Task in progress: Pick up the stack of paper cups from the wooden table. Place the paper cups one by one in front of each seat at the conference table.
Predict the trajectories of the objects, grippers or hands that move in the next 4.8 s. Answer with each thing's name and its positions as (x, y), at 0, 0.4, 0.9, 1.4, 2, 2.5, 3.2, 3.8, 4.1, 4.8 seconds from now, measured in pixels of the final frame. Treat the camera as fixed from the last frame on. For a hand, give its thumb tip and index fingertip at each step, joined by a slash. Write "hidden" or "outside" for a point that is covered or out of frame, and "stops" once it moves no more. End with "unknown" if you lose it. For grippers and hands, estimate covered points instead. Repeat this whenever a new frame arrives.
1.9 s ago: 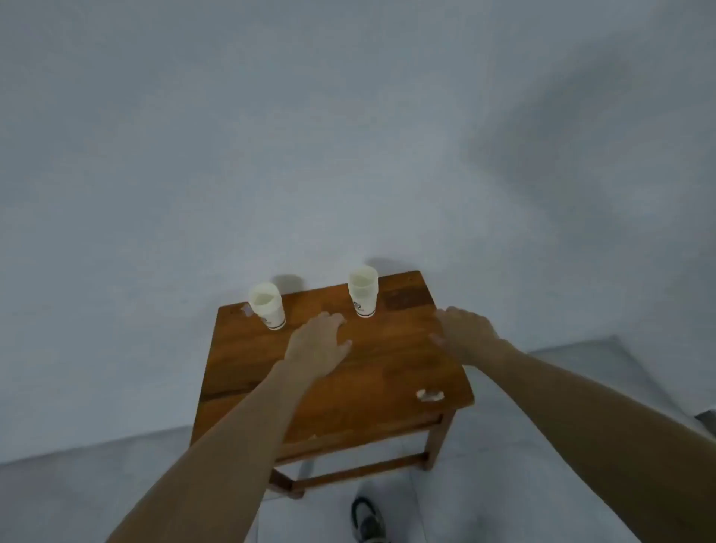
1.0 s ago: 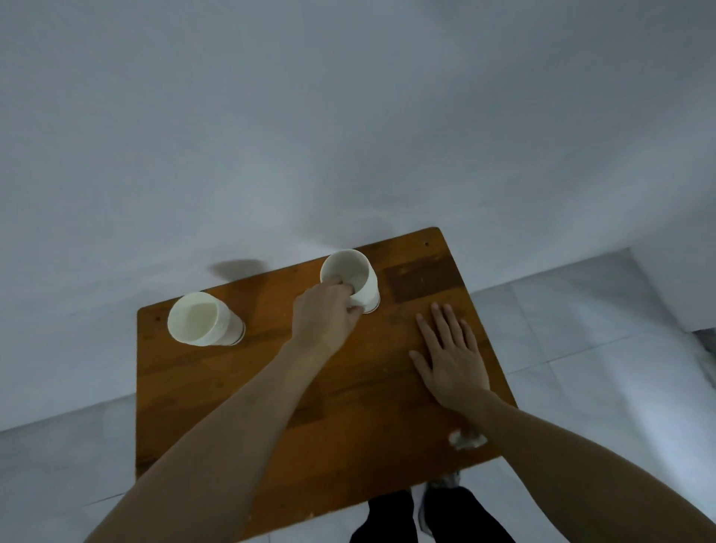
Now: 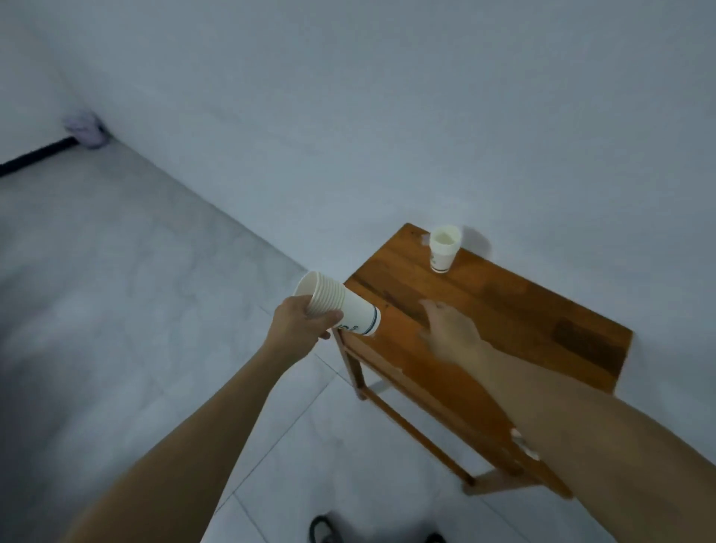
stack of white paper cups: (339, 305) (75, 353) outside outside outside outside outside outside outside outside
left hand: (338, 313)/(325, 307) (62, 365)/(59, 367) outside outside outside outside unknown
right hand: (417, 330)/(422, 301) (167, 352)/(168, 313) outside outside outside outside outside outside outside outside

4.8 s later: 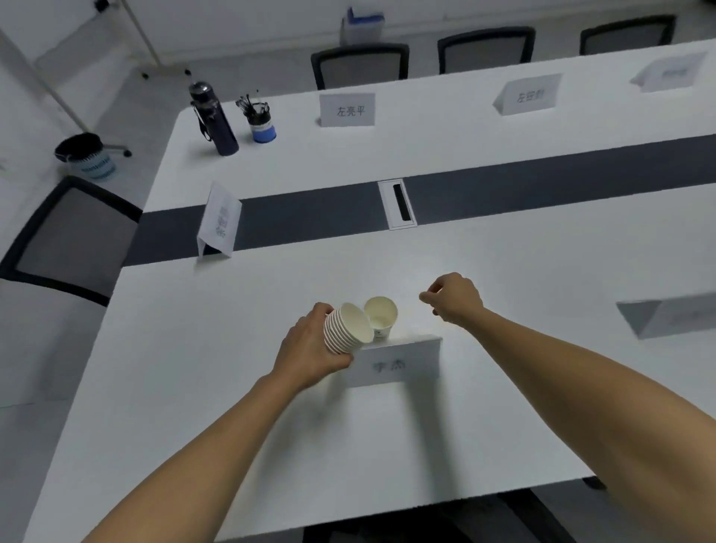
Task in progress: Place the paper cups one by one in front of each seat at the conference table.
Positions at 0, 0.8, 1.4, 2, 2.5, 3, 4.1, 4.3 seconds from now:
stack of white paper cups: (346, 329) outside outside outside outside outside outside outside
white paper cup: hidden hidden hidden hidden outside (677, 264) (662, 275) (662, 275)
left hand: (352, 359)/(335, 317) outside outside outside outside outside/(711, 276) outside outside
right hand: (424, 296)/(431, 301) outside outside outside outside (711, 253)/(711, 253) outside outside

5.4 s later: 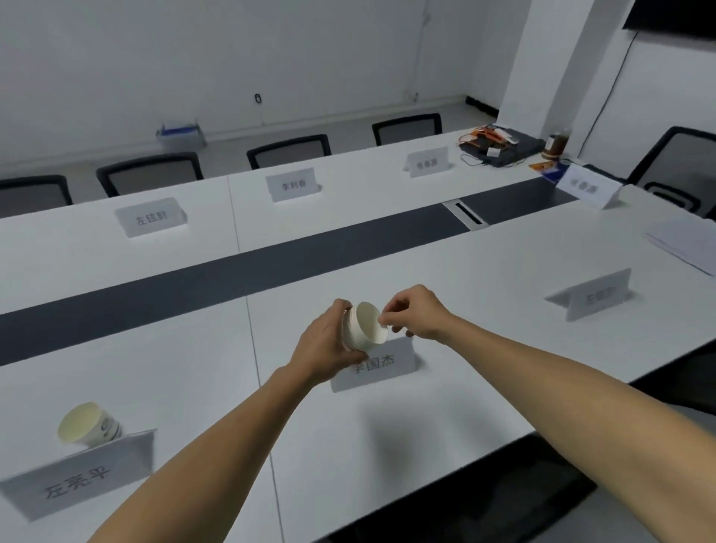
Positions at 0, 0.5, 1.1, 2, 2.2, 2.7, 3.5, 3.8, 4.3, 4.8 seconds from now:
stack of white paper cups: (362, 327) (355, 326) (323, 372) (576, 328) (689, 338) outside (642, 228) (630, 233) (608, 260) (613, 268)
white paper cup: hidden (368, 315) (361, 328) stops
white paper cup: hidden hidden hidden hidden hidden hidden (620, 233) (606, 239) (577, 254) (569, 268)
left hand: (370, 357)/(354, 310) (368, 350)/(350, 311) (334, 392)/(312, 365) (583, 355)/(567, 309) (703, 367)/(676, 319) outside (658, 245)/(631, 214) (647, 249)/(620, 222) (628, 271)/(593, 254) (633, 279)/(597, 262)
right hand: (381, 320)/(384, 320) (385, 307)/(380, 306) (375, 320)/(376, 320) (658, 322)/(654, 316) outside outside (640, 224)/(639, 224) (626, 229)/(626, 229) (598, 244)/(596, 244) (597, 250)/(603, 254)

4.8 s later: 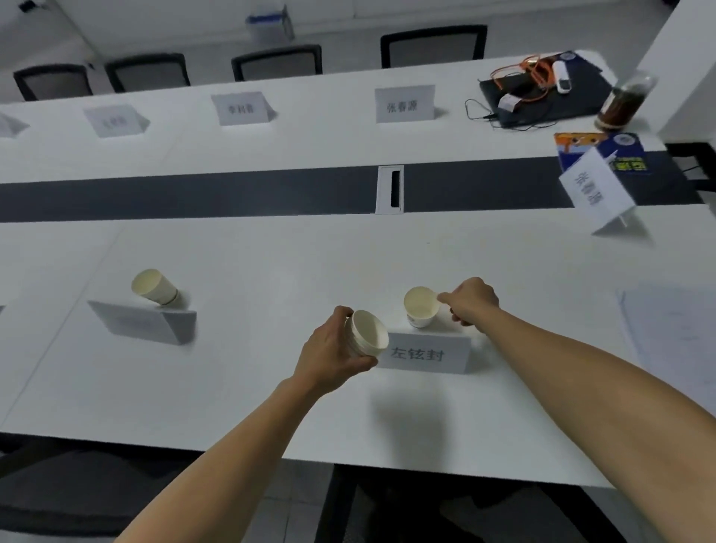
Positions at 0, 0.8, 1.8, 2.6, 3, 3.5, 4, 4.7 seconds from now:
stack of white paper cups: (366, 334) outside outside outside outside outside (653, 201) (628, 222)
white paper cup: hidden hidden hidden hidden hidden outside (667, 150) (604, 172)
left hand: (377, 360)/(355, 317) outside outside outside outside outside (677, 208)/(636, 197) (653, 226)/(610, 221)
right hand: (441, 298)/(454, 307) outside outside outside outside outside (630, 153)/(623, 154) (584, 170)/(584, 167)

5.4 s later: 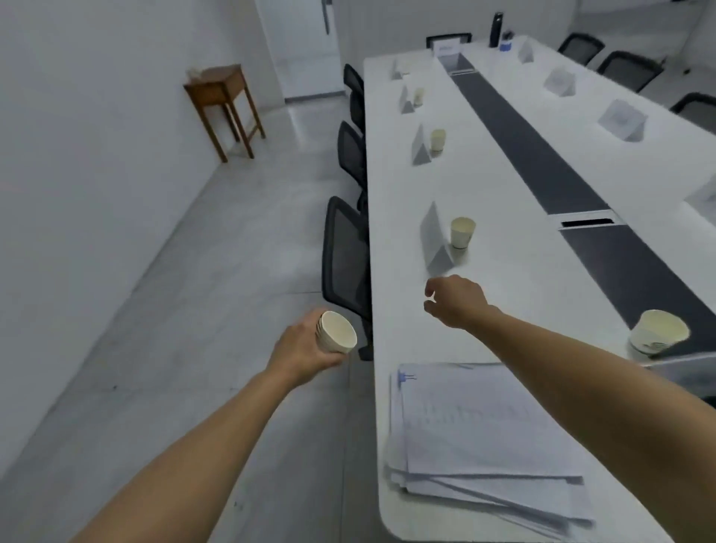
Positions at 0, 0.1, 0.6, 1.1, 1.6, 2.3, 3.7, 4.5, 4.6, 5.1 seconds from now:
stack of white paper cups: (335, 334) (281, 342) (136, 290) (117, 191) (154, 126) (215, 81) (283, 35) (336, 17) (341, 16) (381, 7)
left hand: (346, 358)/(333, 318) (294, 368)/(278, 327) (149, 306)/(131, 277) (129, 201)/(115, 184) (159, 134)/(153, 121) (219, 86)/(214, 78) (285, 38)/(283, 33) (335, 20)/(337, 16) (340, 19)/(343, 14) (378, 10)/(383, 6)
right hand: (429, 300)/(429, 292) (379, 309)/(382, 302) (222, 259)/(227, 250) (185, 176)/(190, 170) (204, 123)/(209, 119) (246, 80)/(249, 79) (304, 39)/(307, 39) (352, 22)/(356, 22) (356, 20)/(360, 21) (390, 12)/(394, 13)

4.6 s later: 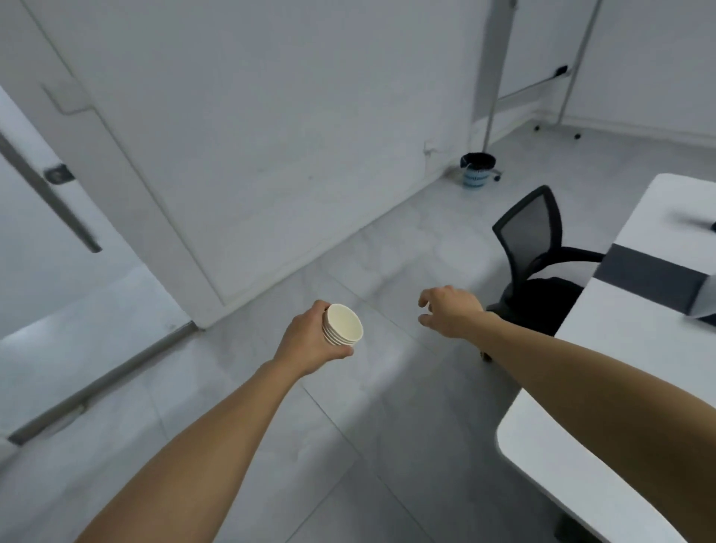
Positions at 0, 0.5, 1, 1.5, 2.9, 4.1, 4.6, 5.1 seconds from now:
stack of white paper cups: (341, 326) (415, 203) (527, 183) (617, 176) outside (541, 105) (525, 92) (582, 71)
left hand: (355, 350)/(335, 310) (415, 219)/(413, 197) (520, 197)/(531, 176) (606, 189)/(625, 170) (707, 225)/outside (537, 115)/(544, 101) (525, 99)/(526, 89) (588, 73)/(587, 66)
right hand: (419, 313)/(421, 300) (471, 217)/(478, 213) (568, 198)/(573, 202) (631, 183)/(635, 187) outside (594, 132)/(600, 135) (575, 108)/(582, 109) (634, 85)/(641, 87)

